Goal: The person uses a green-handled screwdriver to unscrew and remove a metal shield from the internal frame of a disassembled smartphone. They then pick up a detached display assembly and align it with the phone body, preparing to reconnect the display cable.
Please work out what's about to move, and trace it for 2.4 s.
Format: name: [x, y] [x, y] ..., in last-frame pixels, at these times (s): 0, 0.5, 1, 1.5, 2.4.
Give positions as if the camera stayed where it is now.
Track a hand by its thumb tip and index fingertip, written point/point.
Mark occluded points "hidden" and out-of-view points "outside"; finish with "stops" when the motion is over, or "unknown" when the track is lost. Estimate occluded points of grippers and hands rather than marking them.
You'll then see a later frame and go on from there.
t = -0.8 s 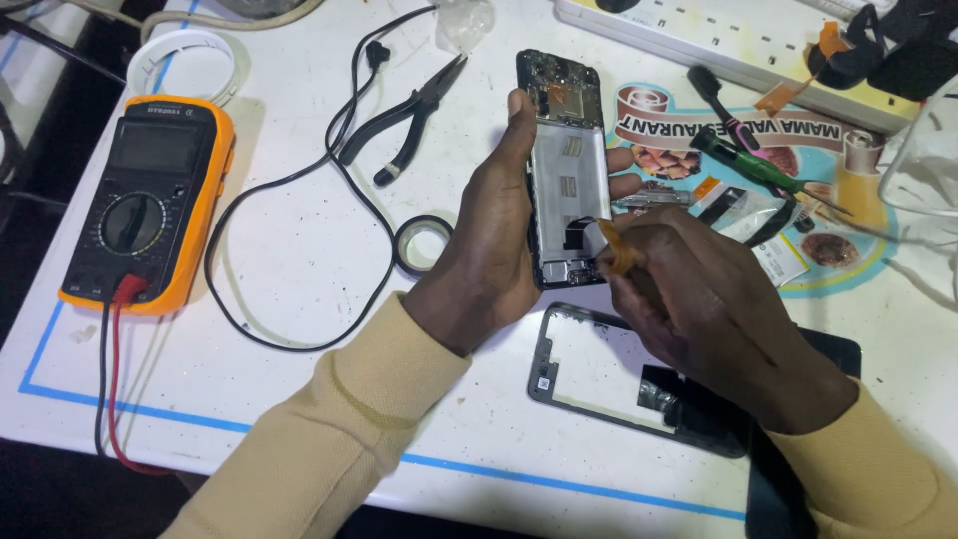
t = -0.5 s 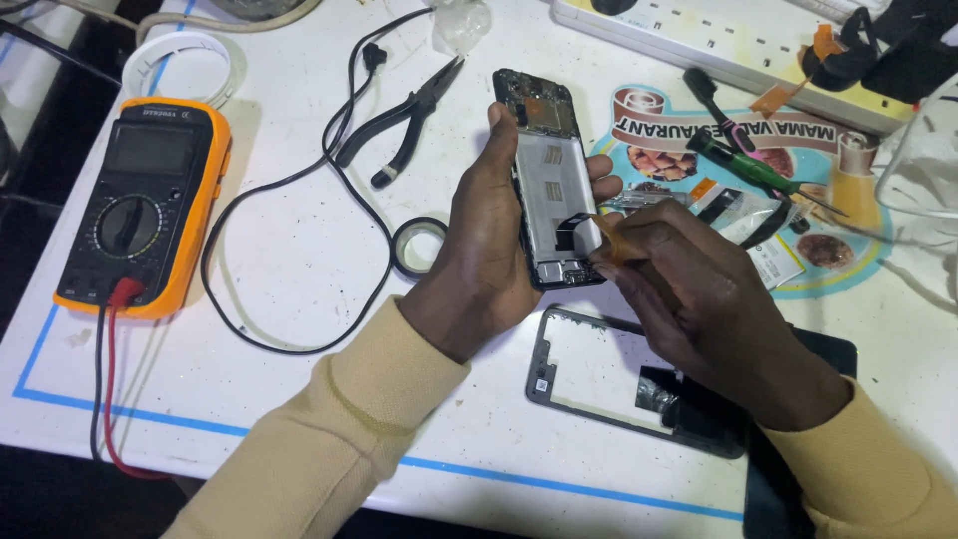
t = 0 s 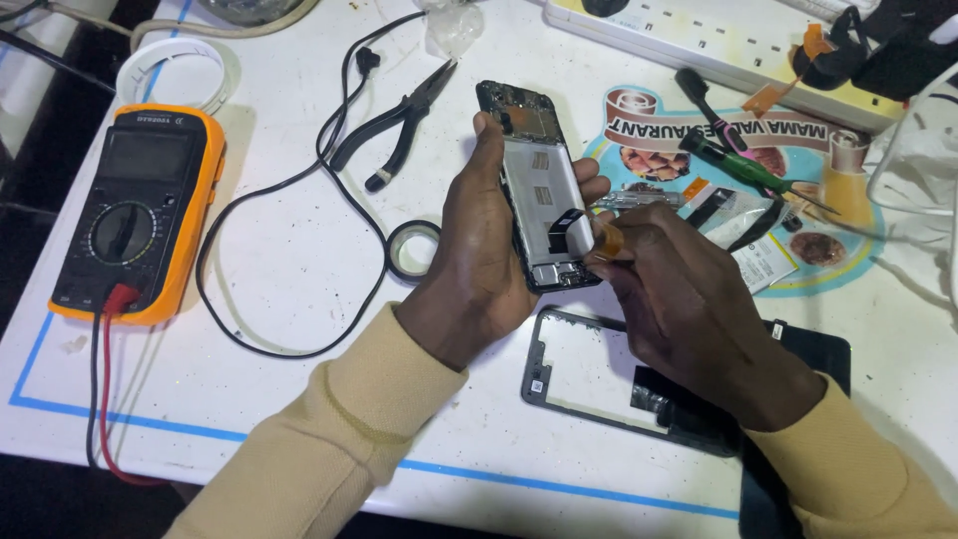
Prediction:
disassembled smartphone body: [539, 187] [532, 187] [523, 186] [531, 171] [621, 212]
left hand: [475, 118]/[570, 139] [468, 120]/[566, 141] [453, 132]/[546, 136] [461, 113]/[573, 118] [600, 296]/[638, 173]
right hand: [599, 269]/[605, 237] [605, 268]/[592, 248] [581, 280]/[590, 246] [591, 288]/[592, 252] [637, 282]/[654, 233]

